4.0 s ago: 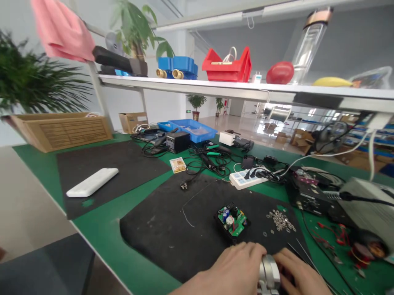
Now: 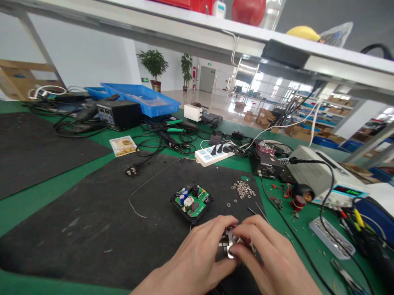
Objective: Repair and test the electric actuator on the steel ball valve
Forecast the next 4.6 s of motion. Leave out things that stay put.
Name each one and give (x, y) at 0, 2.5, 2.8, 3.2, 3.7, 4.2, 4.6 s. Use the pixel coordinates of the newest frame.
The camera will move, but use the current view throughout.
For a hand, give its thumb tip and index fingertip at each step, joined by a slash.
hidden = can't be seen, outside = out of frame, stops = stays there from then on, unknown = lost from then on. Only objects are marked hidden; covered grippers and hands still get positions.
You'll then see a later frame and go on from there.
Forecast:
steel ball valve: (229, 243) (237, 243) (259, 253) (237, 250) (238, 252) (242, 250) (246, 249)
right hand: (239, 247)/(233, 242) (251, 256)/(254, 259) (269, 247)/(255, 199) (247, 233)/(246, 211) (240, 241)/(240, 244) (239, 242)/(241, 238) (249, 256)/(250, 227)

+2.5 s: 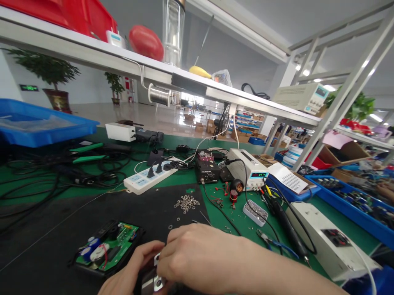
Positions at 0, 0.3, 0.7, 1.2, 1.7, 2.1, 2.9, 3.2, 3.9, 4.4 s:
steel ball valve: (155, 275) (151, 276) (161, 282) (161, 283) (167, 277) (170, 274) (166, 282) (167, 281) (166, 279) (169, 284)
black electric actuator with green circuit board: (107, 248) (107, 248) (107, 248) (107, 248) (107, 248) (107, 248) (108, 258) (120, 251) outside (158, 241)
right hand: (169, 279)/(176, 280) (163, 263)/(157, 220) (168, 256)/(174, 231) (159, 270)/(167, 272) (161, 271)/(171, 263) (173, 279)/(179, 245) (168, 286)/(171, 251) (163, 293)/(169, 254) outside/(172, 240) outside/(174, 252)

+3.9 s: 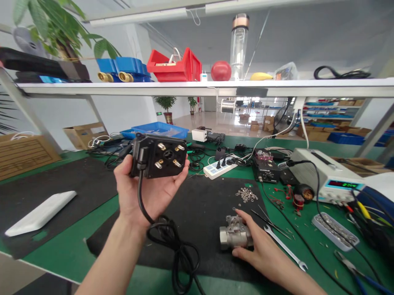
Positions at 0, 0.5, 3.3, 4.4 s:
black electric actuator with green circuit board: (160, 157) (230, 208) (239, 229) (239, 226)
black power plug with cord: hidden hidden (149, 209) (217, 164)
left hand: (141, 158)/(171, 148) (233, 222)/(232, 188) (150, 219)/(156, 209) (216, 168)/(214, 165)
right hand: (240, 252)/(238, 212) (239, 253)/(239, 221) (233, 251)/(244, 201) (230, 217)/(234, 195)

